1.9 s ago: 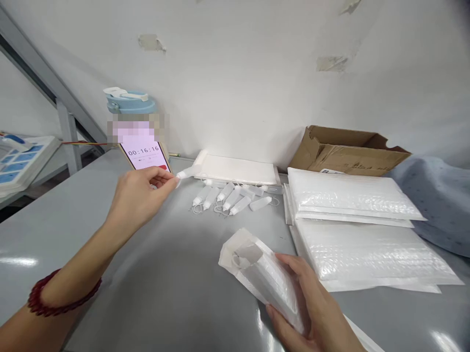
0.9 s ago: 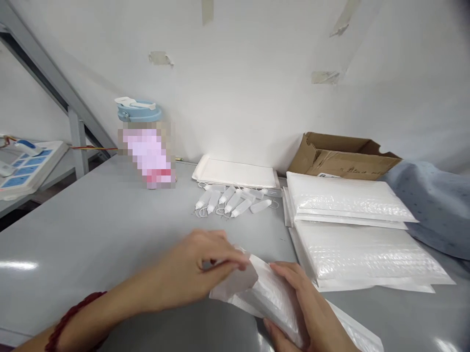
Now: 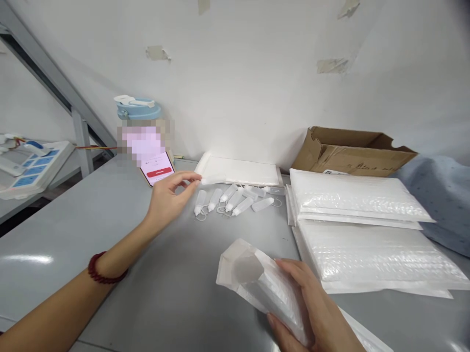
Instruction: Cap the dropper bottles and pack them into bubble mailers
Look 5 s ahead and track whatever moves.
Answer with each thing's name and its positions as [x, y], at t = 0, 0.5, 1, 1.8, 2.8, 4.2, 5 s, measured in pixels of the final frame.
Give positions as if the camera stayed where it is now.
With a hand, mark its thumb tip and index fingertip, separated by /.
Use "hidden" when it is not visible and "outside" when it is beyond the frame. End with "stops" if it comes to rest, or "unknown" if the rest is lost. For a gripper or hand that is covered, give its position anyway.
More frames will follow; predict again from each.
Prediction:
white bubble mailer: [286, 301] [286, 300] [288, 306] [277, 310] [268, 319] [257, 307] [345, 265]
small translucent dropper bottle: [209, 181] [231, 257] hidden hidden hidden hidden hidden
left hand: [197, 183]/[202, 181] [213, 243]/[222, 251] [229, 274]/[240, 279] [247, 269]/[242, 274] [248, 262]/[231, 276] [223, 285]/[246, 267] [250, 229]/[232, 249]
right hand: [284, 307]/[275, 262] [281, 307]/[274, 261] [280, 312]/[271, 265] [281, 277]/[270, 281] [271, 274]/[272, 292] [257, 328]/[244, 263] [469, 219]/[363, 229]

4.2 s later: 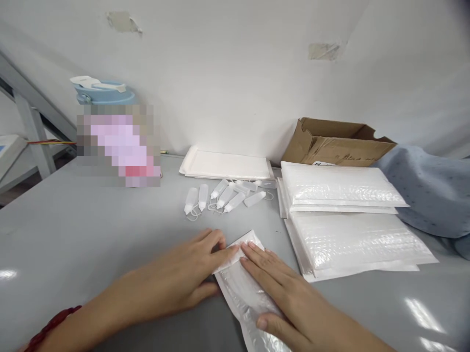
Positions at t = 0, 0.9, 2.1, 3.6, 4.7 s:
white bubble mailer: [253, 303] [332, 253] [342, 232] [374, 238] [374, 238]
white bubble mailer: [227, 163] [227, 163] [227, 163] [256, 234] [222, 286]
left hand: [219, 287]/[242, 266] [245, 228]/[227, 250] [278, 210]/[274, 224] [213, 242]/[228, 243] [177, 235]/[156, 237]
right hand: [255, 327]/[239, 262] [453, 208]/[352, 220] [406, 208]/[423, 201] [306, 283]/[321, 225] outside/[250, 292]

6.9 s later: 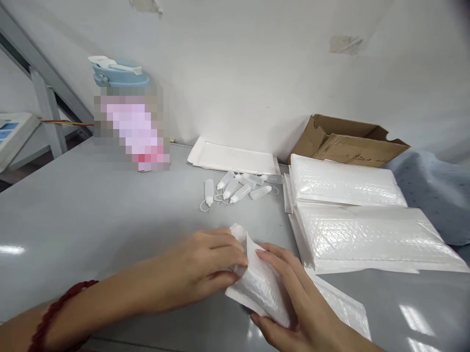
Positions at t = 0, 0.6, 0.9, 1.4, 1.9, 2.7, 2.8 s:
white bubble mailer: [283, 293] [286, 288] [285, 286] [283, 294] [282, 290] [286, 310] [286, 309]
small translucent dropper bottle: [209, 191] [207, 183] [229, 228] hidden hidden hidden hidden
left hand: [237, 273]/[248, 280] [203, 197]/[211, 189] [210, 229]/[224, 222] [239, 271]/[229, 298] [236, 267]/[240, 279] [235, 238]/[240, 259] [222, 210]/[229, 216]
right hand: [264, 307]/[259, 254] [272, 297]/[269, 251] [273, 294]/[271, 250] [267, 301]/[261, 257] [260, 308]/[255, 255] [275, 334]/[262, 255] [274, 337]/[259, 260]

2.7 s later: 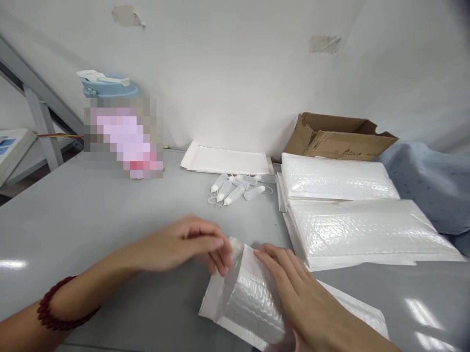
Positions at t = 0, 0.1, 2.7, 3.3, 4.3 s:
white bubble mailer: [279, 308] [280, 307] [279, 292] [272, 285] [263, 292]
left hand: [225, 239]/[231, 259] [214, 212]/[222, 217] [229, 269]/[230, 282] [216, 229]/[202, 250] [219, 241]/[205, 246]
right hand: [270, 332]/[254, 254] [270, 336]/[252, 259] [273, 309]/[250, 259] [267, 302]/[248, 255] [259, 325]/[240, 267]

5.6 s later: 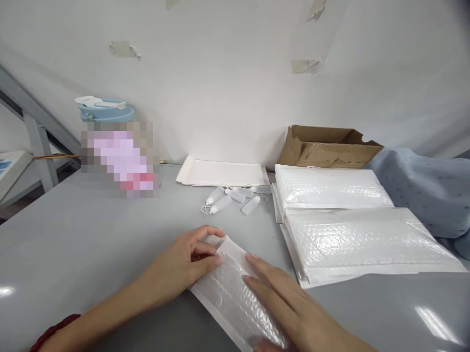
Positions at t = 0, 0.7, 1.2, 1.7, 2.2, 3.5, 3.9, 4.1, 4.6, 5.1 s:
white bubble mailer: [246, 303] [247, 303] [244, 309] [243, 304] [239, 302] [240, 299] [237, 307] [233, 307] [238, 313] [260, 314]
left hand: [226, 259]/[225, 239] [230, 272]/[237, 253] [238, 297]/[252, 264] [248, 294]/[251, 276] [232, 275]/[227, 271] [224, 250]/[215, 257] [220, 246]/[212, 253] [211, 238]/[207, 244] [216, 269]/[217, 274] [179, 290]/[218, 272]
right hand: [261, 336]/[246, 276] [257, 338]/[244, 283] [252, 348]/[239, 289] [254, 336]/[244, 288] [255, 333]/[249, 291] [254, 344]/[240, 287] outside/[238, 289] outside/[232, 289] [213, 347]/[209, 280] outside/[197, 290]

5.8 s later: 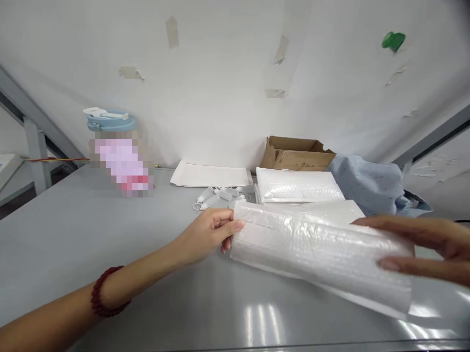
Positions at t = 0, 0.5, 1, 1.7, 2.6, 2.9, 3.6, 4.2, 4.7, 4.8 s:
white bubble mailer: [319, 254] [320, 212] [320, 215] stops
white bubble mailer: [211, 175] [211, 175] [211, 175] [215, 175] [216, 246] [205, 256] [228, 286] [245, 257] [240, 264] [241, 263]
small translucent dropper bottle: [211, 201] [211, 201] [211, 201] [211, 201] [211, 201] [211, 201] [211, 201] [215, 207] [196, 223] [201, 230]
left hand: [248, 223]/[235, 239] [283, 214]/[282, 224] [251, 197]/[249, 204] [202, 183]/[203, 176] [176, 220]/[188, 224] [175, 212]/[174, 221] unknown
right hand: [375, 234]/[349, 205] [329, 203]/[324, 185] [316, 214]/[310, 197] [223, 305]/[215, 282] [246, 280]/[228, 265] [230, 293]/[221, 275] [221, 309]/[217, 254] [255, 273]/[240, 235] [252, 279]/[236, 239] [252, 279]/[236, 238]

